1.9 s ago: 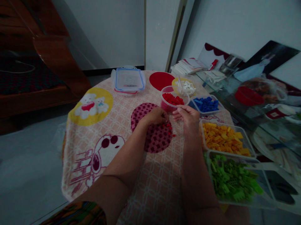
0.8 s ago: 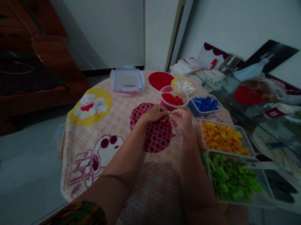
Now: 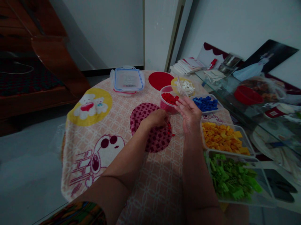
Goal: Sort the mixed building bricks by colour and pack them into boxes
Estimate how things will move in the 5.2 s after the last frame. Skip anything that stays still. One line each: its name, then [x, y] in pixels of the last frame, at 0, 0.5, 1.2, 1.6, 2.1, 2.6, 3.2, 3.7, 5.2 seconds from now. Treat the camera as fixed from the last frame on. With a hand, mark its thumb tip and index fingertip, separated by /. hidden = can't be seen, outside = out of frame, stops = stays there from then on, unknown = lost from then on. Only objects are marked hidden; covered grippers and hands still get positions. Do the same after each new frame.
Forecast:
left hand: [164, 125]/[166, 125] [167, 121]/[166, 123] [169, 113]/[168, 116] [170, 114]/[167, 118] [161, 126]/[164, 126] [171, 117]/[171, 118] [168, 102]/[166, 102] [167, 99]/[167, 97] [166, 102]/[166, 103]
right hand: [181, 104]/[182, 96] [172, 110]/[171, 110] [171, 114]/[168, 110] [172, 111]/[172, 110] [181, 105]/[182, 98] [180, 106]/[179, 103] [179, 108]/[177, 108] [174, 113]/[174, 115] [176, 109]/[176, 110]

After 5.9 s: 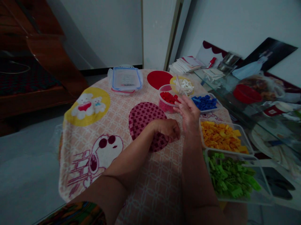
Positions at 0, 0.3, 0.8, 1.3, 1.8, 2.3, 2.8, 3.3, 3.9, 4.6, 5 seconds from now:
tiny red brick: hidden hidden hidden [164, 126] [164, 126] [164, 126] [163, 127] [164, 121] [176, 106] hidden hidden
left hand: [175, 140]/[178, 141] [170, 137]/[173, 138] [168, 126]/[170, 128] [172, 114]/[174, 114] [166, 101]/[168, 97] [165, 101]/[167, 97] [164, 100]/[166, 98] [163, 99]/[165, 98] [162, 109]/[164, 111] [164, 122]/[166, 122] [169, 107]/[168, 107]
right hand: [180, 102]/[182, 93] [180, 104]/[179, 96] [180, 104]/[179, 97] [181, 104]/[179, 100] [181, 105]/[179, 105] [172, 112]/[172, 116] [161, 127]/[166, 127] [164, 124]/[166, 126] [175, 106]/[177, 107] [179, 104]/[181, 98] [182, 105]/[181, 102]

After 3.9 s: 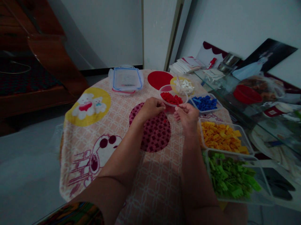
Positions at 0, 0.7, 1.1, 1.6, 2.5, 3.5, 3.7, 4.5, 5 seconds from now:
clear box of green bricks: [234, 176] [234, 176] [234, 176] [234, 176] [234, 176] [234, 176] [234, 176] [225, 173] [221, 165]
left hand: [162, 109]/[164, 112] [164, 122]/[166, 122] [169, 108]/[169, 108] [168, 101]/[169, 96] [137, 97]/[136, 91] [150, 106]/[152, 103] unknown
right hand: [176, 107]/[177, 107] [179, 105]/[182, 98] [182, 105]/[181, 103] [181, 107]/[180, 104] [178, 109]/[176, 111] [177, 116]/[175, 115] [176, 122]/[173, 121] [248, 161]/[247, 152] [250, 167]/[251, 160]

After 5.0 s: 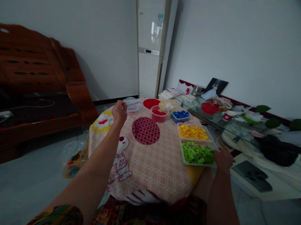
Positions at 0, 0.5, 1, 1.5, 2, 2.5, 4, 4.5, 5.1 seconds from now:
clear box of green bricks: [198, 154] [174, 153] [173, 155] stops
blue-rimmed clear lid with black calligraphy: [131, 103] [130, 104] [171, 130] [174, 146] [175, 146] [173, 152] stops
left hand: [126, 108]/[125, 106] [119, 105]/[114, 104] [150, 127]/[146, 127] [155, 144]/[152, 140] [156, 144]/[154, 139] [153, 148]/[152, 143] [154, 140]/[155, 137] [153, 140]/[156, 136] [166, 141]/[169, 139]
right hand: [215, 150]/[217, 148] [195, 151]/[190, 146] [197, 141]/[199, 136] [196, 148]/[195, 146] [197, 148]/[197, 147] [195, 153]/[195, 152] [192, 144]/[190, 144] stops

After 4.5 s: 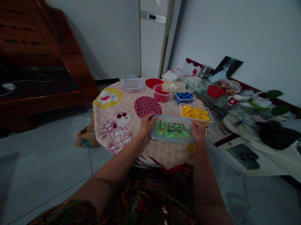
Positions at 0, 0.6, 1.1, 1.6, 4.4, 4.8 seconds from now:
left hand: [154, 117]/[157, 115] [166, 119]/[170, 118] [171, 119]/[172, 118] [171, 119]/[174, 118] [156, 121]/[159, 113] [156, 121]/[160, 114]
right hand: [191, 123]/[190, 122] [191, 123]/[189, 123] [174, 140]/[176, 130] [172, 142]/[173, 130] [194, 125]/[191, 132] [193, 126]/[191, 132]

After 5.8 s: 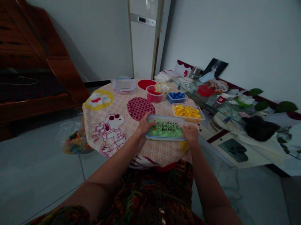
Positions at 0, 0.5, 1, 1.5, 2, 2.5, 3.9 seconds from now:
clear box of green bricks: [166, 129] [166, 130] [165, 130] [165, 130] [166, 130] [166, 130] [159, 138]
blue-rimmed clear lid with black calligraphy: [166, 128] [166, 128] [165, 128] [165, 128] [166, 128] [166, 128] [159, 137]
left hand: [156, 123]/[151, 112] [156, 123]/[152, 112] [156, 123]/[151, 112] [153, 118]/[149, 112] [144, 123]/[145, 120] [148, 125]/[147, 126] unknown

